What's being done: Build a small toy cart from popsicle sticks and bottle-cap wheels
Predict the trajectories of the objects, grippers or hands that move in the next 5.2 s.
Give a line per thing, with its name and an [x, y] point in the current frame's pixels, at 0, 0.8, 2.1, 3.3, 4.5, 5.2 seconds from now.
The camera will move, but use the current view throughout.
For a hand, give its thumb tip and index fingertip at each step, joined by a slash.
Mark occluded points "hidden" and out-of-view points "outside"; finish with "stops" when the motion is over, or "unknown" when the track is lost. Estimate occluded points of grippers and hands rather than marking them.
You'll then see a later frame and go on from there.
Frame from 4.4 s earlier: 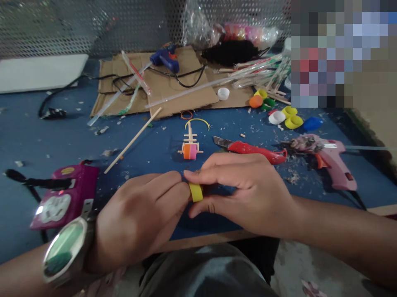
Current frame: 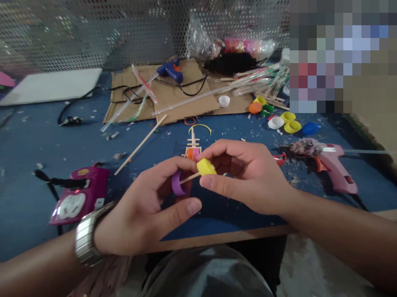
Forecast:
stick axle with purple and yellow bottle-cap wheels: [192, 177] [203, 171] [193, 162] [197, 169] [193, 181] [187, 181]
left hand: [203, 201]/[204, 175] [196, 193]/[196, 180] [179, 167]/[189, 159] [169, 175]/[183, 166] [178, 194]/[191, 184] [179, 188]/[192, 190]
right hand: [194, 190]/[199, 166] [208, 158]/[204, 152] [214, 177]/[207, 160] [217, 176]/[206, 146] [210, 192]/[200, 161] [202, 192]/[192, 164]

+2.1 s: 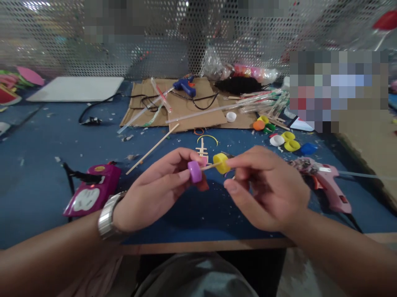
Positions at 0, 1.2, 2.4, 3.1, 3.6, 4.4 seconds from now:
stick axle with purple and yellow bottle-cap wheels: [208, 167] [213, 173] [209, 183] [201, 184] [195, 184] [194, 184]
left hand: [195, 171]/[203, 165] [191, 176]/[201, 169] [198, 192]/[209, 184] [196, 188]/[206, 192] [206, 184]/[204, 186] [206, 182]/[203, 189]
right hand: [224, 182]/[222, 166] [228, 181]/[223, 155] [221, 194]/[215, 167] [210, 196]/[207, 169] [202, 199]/[205, 182] [201, 200]/[205, 187]

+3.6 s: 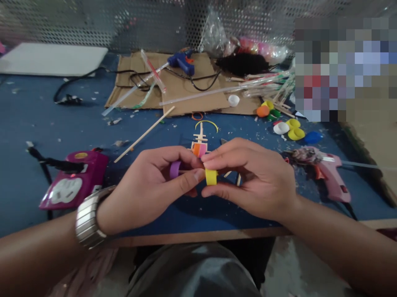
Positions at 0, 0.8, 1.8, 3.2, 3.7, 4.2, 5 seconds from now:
left hand: [205, 174]/[203, 175] [205, 172]/[202, 179] [200, 175]/[201, 182] [203, 174]/[201, 182] [202, 175]/[200, 185] [203, 174]/[199, 183] [197, 175]/[198, 185]
right hand: [201, 191]/[205, 172] [199, 192]/[205, 177] [198, 209]/[206, 176] [202, 192]/[202, 186] [202, 190]/[204, 188] [198, 191]/[210, 177] [196, 196]/[210, 175]

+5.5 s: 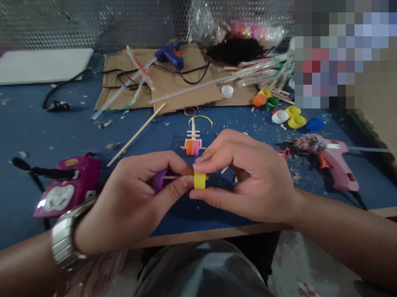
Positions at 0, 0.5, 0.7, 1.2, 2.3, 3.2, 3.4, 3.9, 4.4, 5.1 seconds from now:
stick axle with purple and yellow bottle-cap wheels: [179, 177] [180, 177] [180, 177] [180, 176] [197, 160] [196, 151] [188, 142] [191, 161] [191, 172] [191, 176]
left hand: [192, 173]/[191, 184] [195, 175]/[192, 185] [193, 173]/[189, 185] [190, 174]/[190, 183] [191, 179]/[194, 154] [188, 163]/[188, 139] [179, 149]/[177, 130] [181, 168]/[184, 154] [177, 175]/[179, 165] [175, 180]/[180, 174]
right hand: [190, 194]/[196, 185] [192, 192]/[198, 183] [187, 194]/[198, 178] [187, 196]/[200, 176] [210, 163]/[204, 145] [205, 161]/[206, 143] [218, 134]/[211, 127] [197, 178]/[193, 158] [209, 152]/[205, 148] [194, 143]/[200, 138]

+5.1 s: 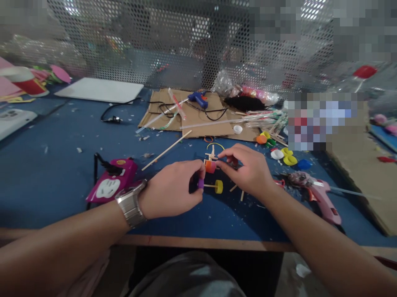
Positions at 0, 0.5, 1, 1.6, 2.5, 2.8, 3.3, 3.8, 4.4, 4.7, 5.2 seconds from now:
stick axle with purple and yellow bottle-cap wheels: [210, 186] [211, 187] [211, 186] [211, 184] [215, 199] [210, 201] [206, 184] [205, 189] [208, 184] stops
stick cart frame with orange and pink wheel: [211, 162] [212, 161] [222, 158] [224, 156] [224, 164] [229, 164] [235, 163] [240, 163] [244, 160] stops
left hand: [198, 188]/[202, 184] [198, 189]/[203, 186] [200, 188]/[202, 184] [199, 186]/[202, 180] [219, 200]/[208, 185] [211, 211]/[208, 198] [207, 186]/[202, 180] [202, 192]/[205, 183] [207, 191]/[204, 180] stops
right hand: [215, 162]/[219, 159] [215, 159]/[216, 158] [228, 151]/[229, 152] [231, 151]/[232, 152] [227, 155]/[229, 156] [228, 152]/[230, 155] [229, 154]/[235, 154] [235, 159]/[235, 153] [231, 159]/[240, 160] [230, 159]/[238, 159] [226, 160]/[231, 161]

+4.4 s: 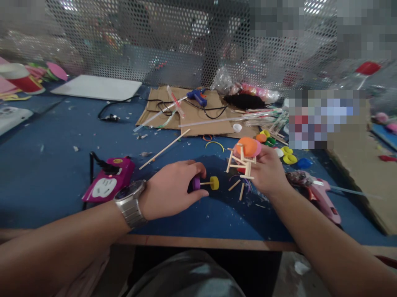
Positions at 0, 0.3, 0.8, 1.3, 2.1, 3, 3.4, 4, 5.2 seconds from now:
stick axle with purple and yellow bottle-cap wheels: [206, 183] [206, 183] [205, 182] [205, 179] [204, 175] [207, 184] [208, 185] [208, 184] [207, 181]
stick cart frame with orange and pink wheel: [243, 159] [243, 158] [241, 157] [238, 154] [214, 156] [210, 162] [211, 163] [216, 166] [225, 173]
left hand: [206, 191]/[203, 180] [205, 191]/[203, 181] [205, 190]/[202, 180] [205, 186]/[204, 175] [204, 178]/[204, 155] [210, 188]/[208, 165] [210, 188]/[205, 168] [210, 188]/[211, 162] [205, 193]/[210, 169]
right hand: [229, 158]/[238, 159] [228, 158]/[236, 158] [225, 159]/[230, 160] [227, 160]/[226, 159] [221, 163]/[224, 171] [216, 171]/[217, 167] [218, 173]/[213, 154] [221, 174]/[221, 175] [224, 174]/[225, 175]

